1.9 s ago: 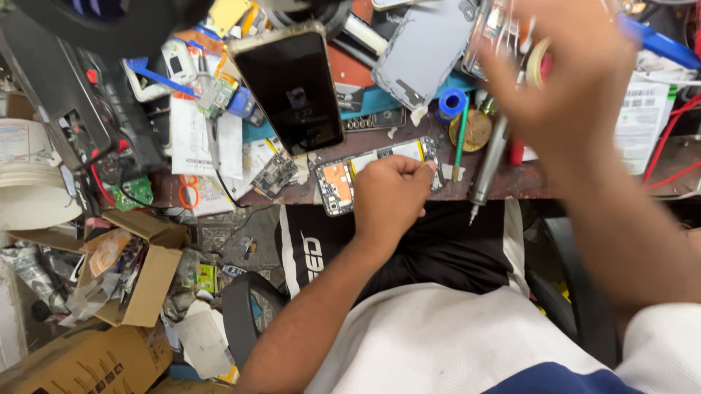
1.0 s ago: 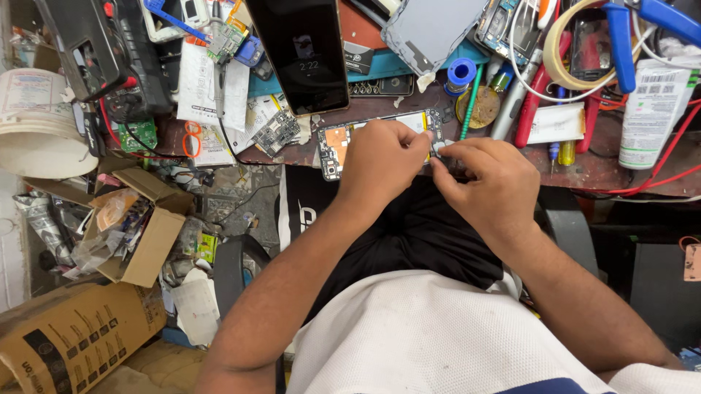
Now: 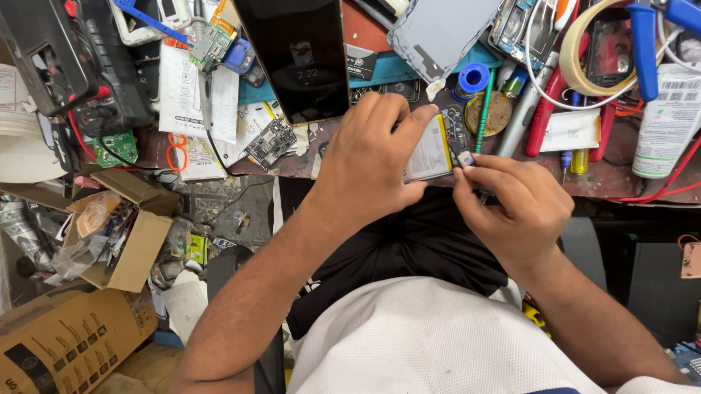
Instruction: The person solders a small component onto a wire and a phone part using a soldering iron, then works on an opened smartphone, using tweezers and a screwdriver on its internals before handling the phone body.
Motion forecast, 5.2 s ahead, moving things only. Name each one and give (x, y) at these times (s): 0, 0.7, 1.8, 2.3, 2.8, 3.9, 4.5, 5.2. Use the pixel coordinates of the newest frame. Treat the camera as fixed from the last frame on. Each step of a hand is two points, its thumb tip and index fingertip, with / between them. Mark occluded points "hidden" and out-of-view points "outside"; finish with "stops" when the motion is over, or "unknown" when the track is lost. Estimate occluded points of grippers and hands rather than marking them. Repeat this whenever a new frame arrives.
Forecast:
opened smartphone with exposed battery: (414, 151) (444, 273) (430, 352) (436, 351) (441, 349) (446, 345) (446, 345) (442, 335)
left hand: (421, 180)/(432, 109) (465, 307)/(420, 221) (442, 376)/(408, 318) (450, 369)/(416, 327) (451, 361)/(425, 329) (451, 358)/(435, 331) (456, 351)/(438, 335) (448, 343)/(436, 322)
right hand: (462, 170)/(473, 171) (490, 269)/(518, 269) (483, 342)/(492, 322) (485, 346)/(494, 333) (486, 343)/(483, 317) (485, 341)/(480, 311) (489, 342)/(484, 308) (473, 332)/(468, 303)

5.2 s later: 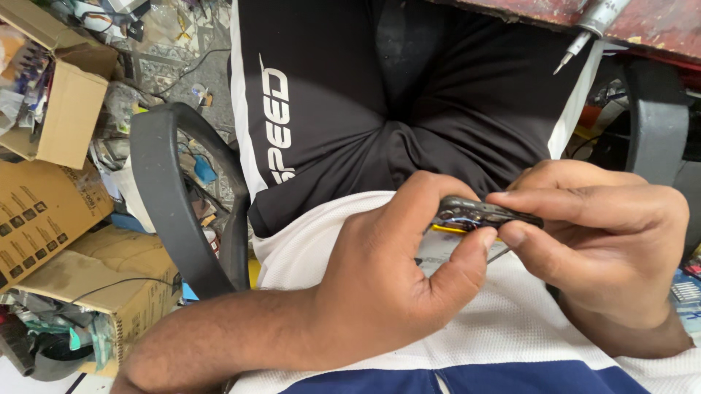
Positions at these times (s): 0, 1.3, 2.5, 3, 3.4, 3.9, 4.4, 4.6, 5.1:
opened smartphone with exposed battery: (466, 230) (429, 219) outside outside outside outside outside outside outside
left hand: (488, 239)/(471, 209) (441, 188)/(423, 149) outside outside outside outside outside outside outside
right hand: (504, 230)/(504, 193) (463, 249)/(455, 167) (490, 32)/outside (538, 29)/outside (538, 37)/outside (401, 38)/outside (400, 15)/outside (404, 3)/outside outside

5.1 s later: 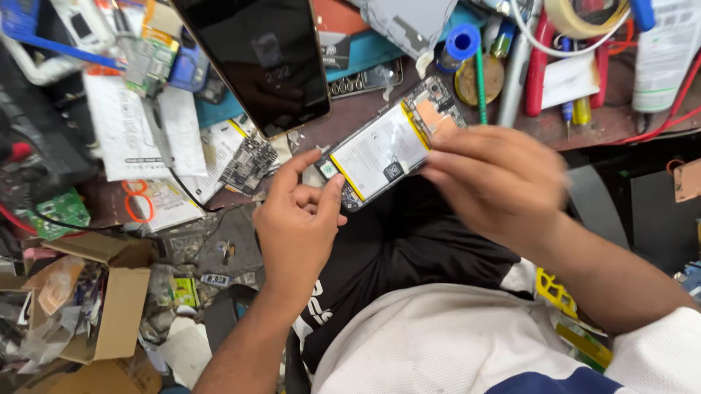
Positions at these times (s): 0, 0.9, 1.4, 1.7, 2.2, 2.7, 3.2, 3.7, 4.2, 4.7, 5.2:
opened smartphone with exposed battery: (389, 144) (385, 146) (376, 152) (400, 140) stops
black smartphone in clear case: (261, 57) (261, 57) (261, 57) (261, 57) (261, 57) (271, 24) (266, 187) (315, 185) (318, 91) (289, 30) (304, 108)
silver electric screwdriver: (517, 68) (517, 68) (517, 68) (517, 68) (517, 68) (512, 99) (571, 164) (420, 69) (524, 37) (564, 38) (551, 58)
left hand: (340, 180)/(319, 155) (331, 165)/(322, 162) (337, 190)/(337, 202) (283, 176)/(282, 183) (298, 161)/(270, 162) outside (304, 147)/(207, 206) (346, 153)/(296, 211) (361, 91)/(287, 86) (359, 14)/outside (402, 91)/(392, 68)
right hand: (417, 167)/(426, 151) (401, 160)/(387, 135) (340, 123)/(342, 109) (308, 179)/(285, 166) (480, 117)/(512, 111) (508, 142)/(543, 115) (481, 202)/(509, 126) (362, 71)/(402, 48) (490, 31)/(523, 15) (540, 33)/(554, 25) (542, 53)/(548, 45)

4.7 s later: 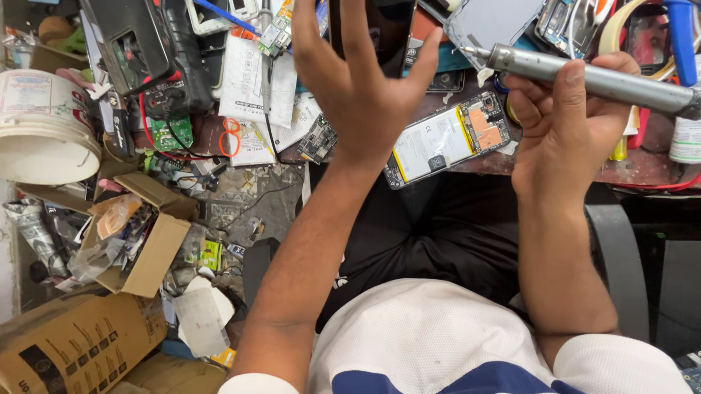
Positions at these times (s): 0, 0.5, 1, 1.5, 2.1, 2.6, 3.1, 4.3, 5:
black smartphone in clear case: (378, 31) (369, 97) stops
silver electric screwdriver: (597, 81) (586, 98) (574, 116) (558, 127) (542, 132) (493, 144) (493, 139) (470, 164) (454, 165)
left hand: (433, 26)/outside (451, 95)/(448, 73) (426, 103)/(413, 114) (435, 129)/(424, 105) (423, 138)/(422, 130) (386, 157)/(385, 150) (385, 159)/(381, 152) (395, 155)/(385, 141) (395, 152)/(387, 145)
right hand: (576, 72)/(591, 70) (577, 91)/(586, 88) (552, 109)/(580, 104) (555, 128)/(573, 121) (552, 131)/(567, 117) (475, 157)/(474, 129) (499, 154)/(515, 115) (453, 185)/(483, 142) (437, 183)/(462, 140)

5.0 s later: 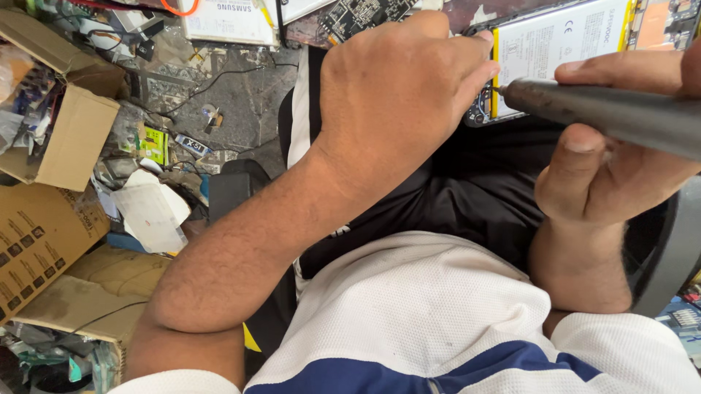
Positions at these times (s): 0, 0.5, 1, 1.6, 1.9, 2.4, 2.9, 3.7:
opened smartphone with exposed battery: (575, 46) (565, 45) (565, 46) (576, 59) (575, 61) (587, 59) (580, 58) (569, 49)
silver electric screwdriver: (608, 112) (597, 106) (595, 107) (685, 106) (682, 114) (633, 134) (631, 146) outside
left hand: (497, 65)/(480, 48) (497, 62)/(467, 58) (502, 60)/(467, 57) (478, 101)/(464, 92) (468, 91)/(464, 99) (495, 85)/(503, 75) (480, 89)/(492, 80) (480, 103)/(489, 88)
right hand: (574, 141)/(644, 67) (566, 139)/(655, 42) (572, 138)/(636, 49) (693, 139)/outside (672, 158)/(671, 158) (634, 166)/(627, 166) (639, 178)/(625, 176) outside

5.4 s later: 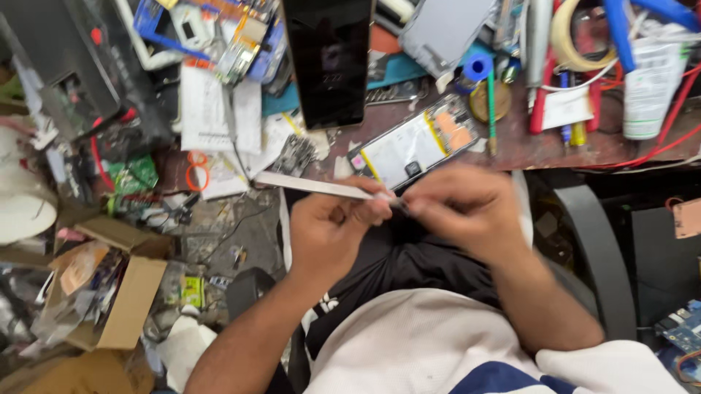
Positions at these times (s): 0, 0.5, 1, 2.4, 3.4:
curved metal tweezers: (326, 189) (278, 221) (305, 209) (306, 213) (310, 229)
left hand: (381, 202)/(379, 188) (323, 206)/(309, 192) (352, 194)/(339, 186) (357, 195)/(343, 187) (360, 200)/(350, 192)

